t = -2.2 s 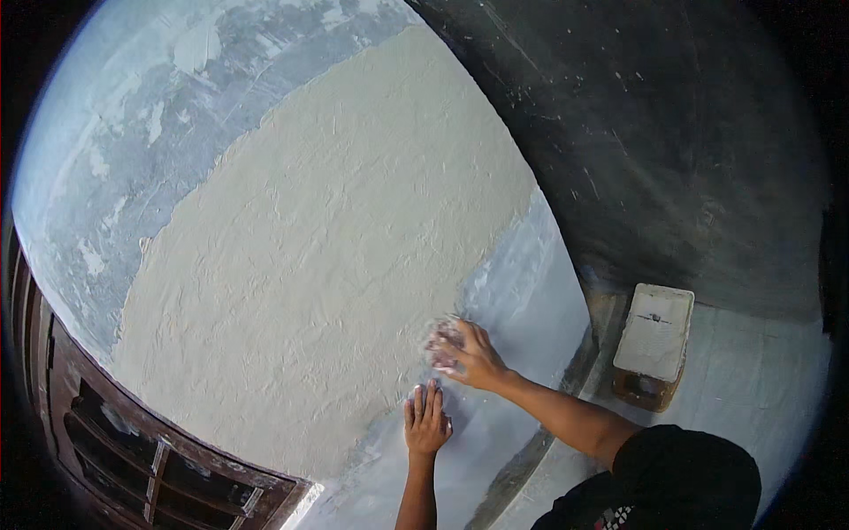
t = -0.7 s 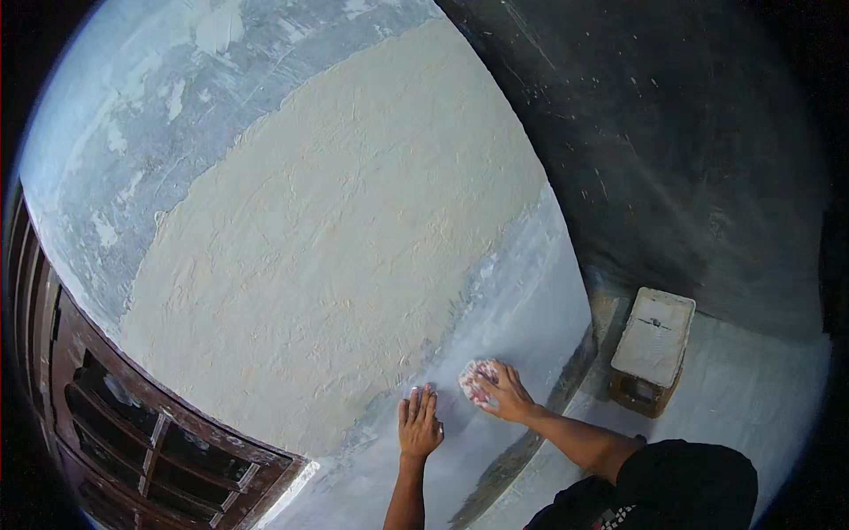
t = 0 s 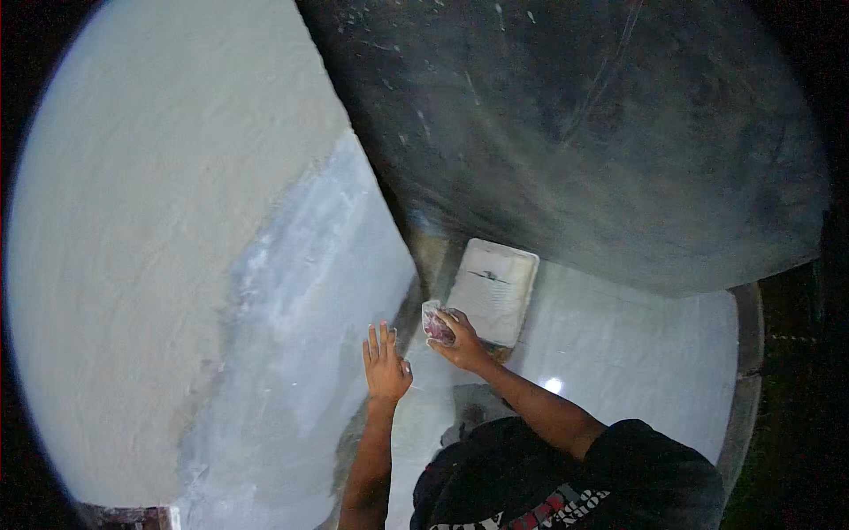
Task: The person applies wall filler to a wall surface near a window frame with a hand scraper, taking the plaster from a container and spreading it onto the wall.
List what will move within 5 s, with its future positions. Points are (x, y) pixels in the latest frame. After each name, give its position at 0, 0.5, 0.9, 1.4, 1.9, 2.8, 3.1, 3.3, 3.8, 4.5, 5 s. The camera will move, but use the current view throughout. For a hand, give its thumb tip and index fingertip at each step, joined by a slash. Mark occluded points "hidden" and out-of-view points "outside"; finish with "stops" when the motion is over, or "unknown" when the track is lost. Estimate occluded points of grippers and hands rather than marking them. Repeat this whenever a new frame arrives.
red plaster-covered hand scraper: (438, 323) (476, 378) (454, 373) (444, 381) (461, 376) (459, 341) (453, 311) (454, 295) (424, 292) (338, 327) (338, 319)
left hand: (400, 362)/(391, 332) (425, 391)/(424, 360) (411, 392)/(418, 363) (402, 375)/(414, 348) (398, 376)/(406, 350) (379, 346)/(375, 313) (370, 347)/(357, 313) (366, 355)/(350, 324) (375, 361)/(362, 328) (309, 399)/(313, 371) (313, 403)/(313, 375)
right hand: (428, 346)/(438, 310) (460, 386)/(477, 365) (435, 381)/(452, 367) (428, 379)/(441, 380) (465, 363)/(468, 368) (488, 333)/(459, 325) (488, 309)/(449, 297) (495, 296)/(453, 283) (447, 318)/(418, 278) (343, 354)/(336, 316) (337, 350)/(338, 316)

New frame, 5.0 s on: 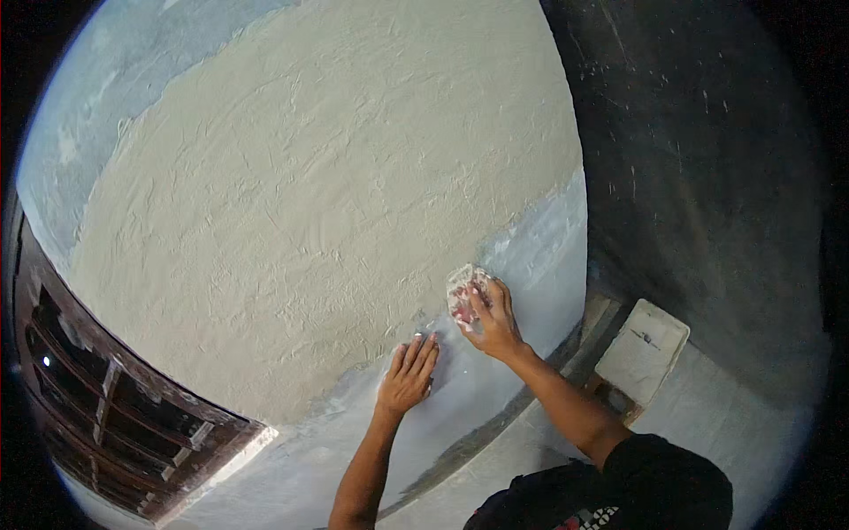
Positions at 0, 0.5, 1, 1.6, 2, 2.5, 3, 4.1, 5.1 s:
red plaster-covered hand scraper: (468, 295) (467, 303) (461, 298) (455, 293) (453, 299) (462, 323) (459, 295) (433, 303) (463, 294)

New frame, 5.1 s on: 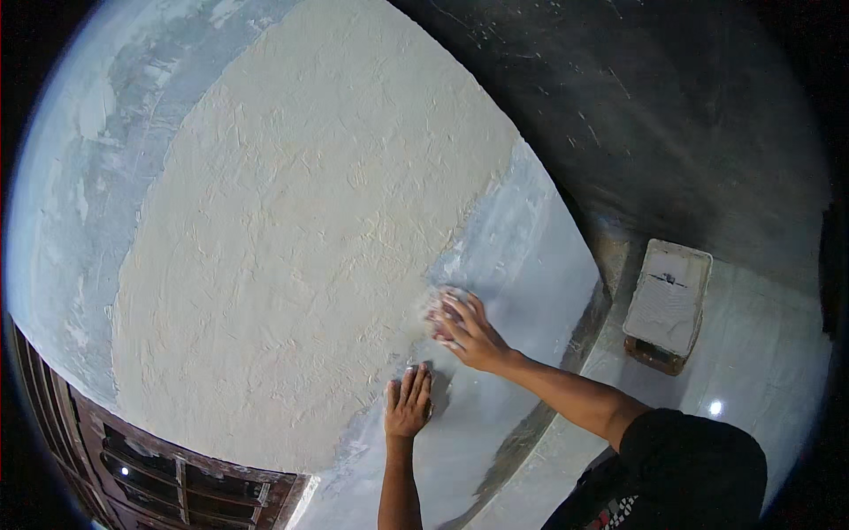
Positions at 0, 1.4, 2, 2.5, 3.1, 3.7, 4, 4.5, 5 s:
red plaster-covered hand scraper: (443, 314) (446, 332) (432, 298) (407, 309) (464, 340) (434, 318) (420, 316) (460, 333) (598, 317)
left hand: (427, 400)/(426, 375) (429, 401)/(426, 375) (427, 401)/(427, 375) (430, 401)/(428, 375) (429, 400)/(427, 375) (427, 401)/(426, 375) (429, 400)/(427, 376) (426, 401)/(425, 376) (556, 365)/(555, 334)
right hand: (446, 343)/(442, 315) (441, 352)/(435, 321) (435, 331)/(431, 300) (418, 344)/(409, 317) (457, 362)/(452, 337) (446, 352)/(443, 325) (427, 350)/(423, 323) (458, 357)/(453, 330) (594, 345)/(598, 314)

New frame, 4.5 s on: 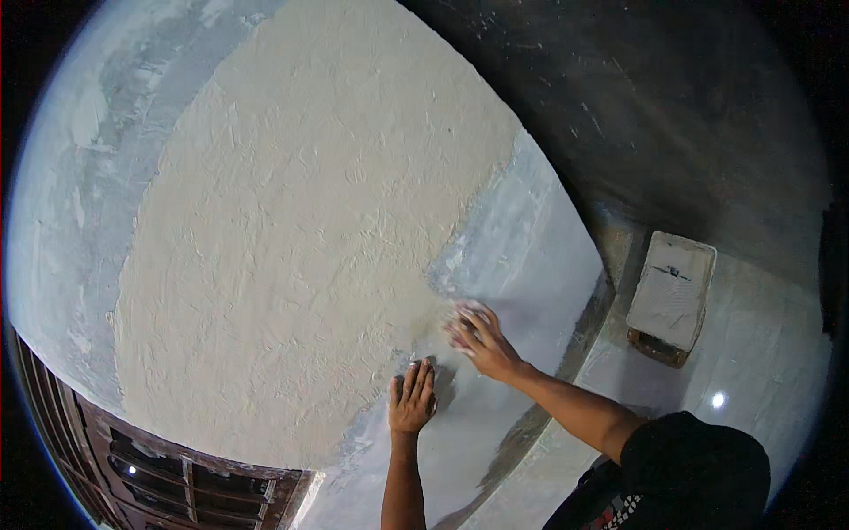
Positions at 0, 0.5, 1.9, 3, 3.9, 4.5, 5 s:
red plaster-covered hand scraper: (463, 327) (603, 311) (692, 321) (702, 335) (669, 252) (651, 216) (644, 224)
left hand: (429, 395)/(428, 370) (560, 359)/(559, 328) (658, 359)/(652, 334) (650, 359)/(642, 338) (623, 323)/(604, 305) (599, 318)/(601, 280) (587, 332)/(598, 292)
right hand: (461, 351)/(456, 325) (598, 339)/(603, 308) (684, 334)/(687, 321) (705, 327)/(710, 337) (692, 233)/(658, 244) (677, 208)/(642, 202) (672, 217)/(642, 212)

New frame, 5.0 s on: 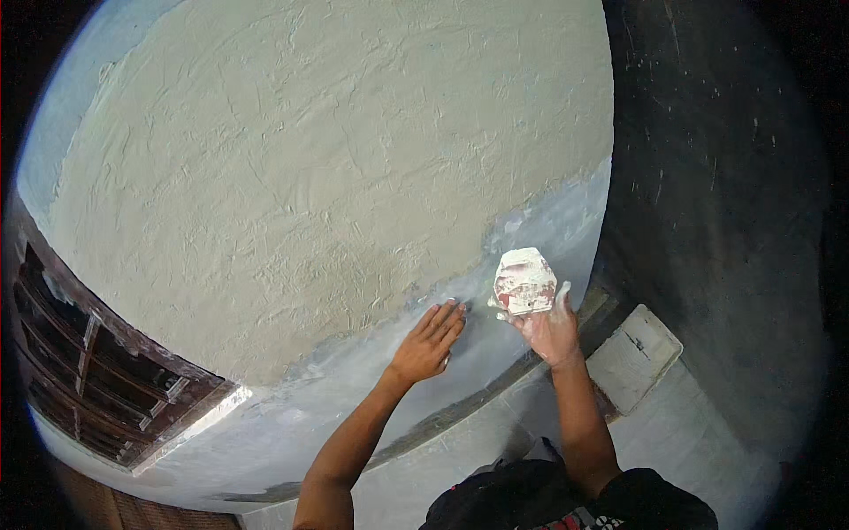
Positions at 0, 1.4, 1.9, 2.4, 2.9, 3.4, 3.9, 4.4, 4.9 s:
red plaster-covered hand scraper: (524, 281) (430, 324) (435, 312) (437, 327) (430, 311) (432, 322) (425, 301) (423, 333) (425, 299)
left hand: (443, 350)/(461, 321) (381, 392)/(398, 369) (383, 393)/(397, 368) unknown
right hand: (555, 285)/(524, 270) (413, 352)/(445, 302) (419, 341)/(439, 295) (421, 350)/(440, 307) (412, 334)/(434, 294) (414, 339)/(438, 301) (406, 321)/(434, 282) (405, 342)/(433, 307) (405, 320)/(438, 286)

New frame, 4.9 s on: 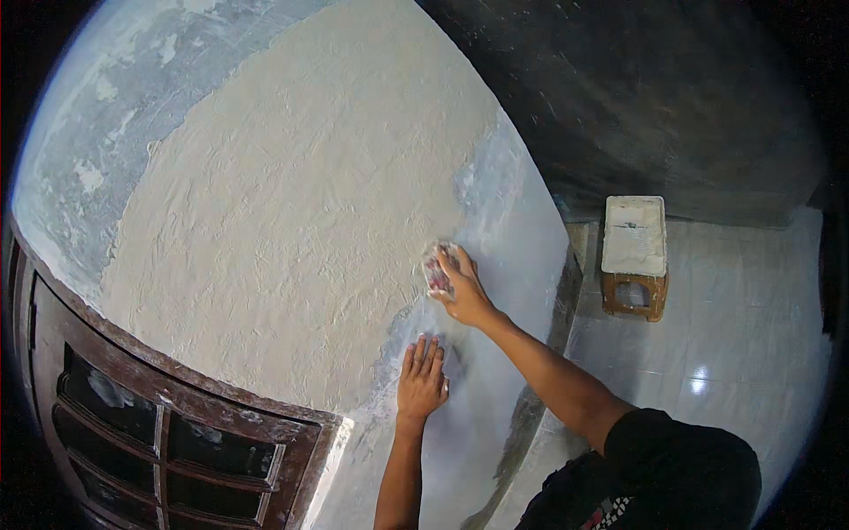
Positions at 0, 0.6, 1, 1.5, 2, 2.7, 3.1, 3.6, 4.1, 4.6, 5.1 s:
red plaster-covered hand scraper: (438, 270) (449, 299) (442, 299) (433, 280) (440, 309) (434, 304) (445, 280) (430, 292) (448, 313) (424, 294) (429, 315)
right hand: (435, 298)/(441, 253) (443, 322)/(443, 280) (438, 320)/(438, 278) (429, 307)/(436, 261) (433, 328)/(437, 286) (427, 323)/(431, 279) (439, 302)/(443, 260) (425, 316)/(428, 272) (438, 331)/(444, 289) (416, 319)/(425, 273) (420, 334)/(429, 292)

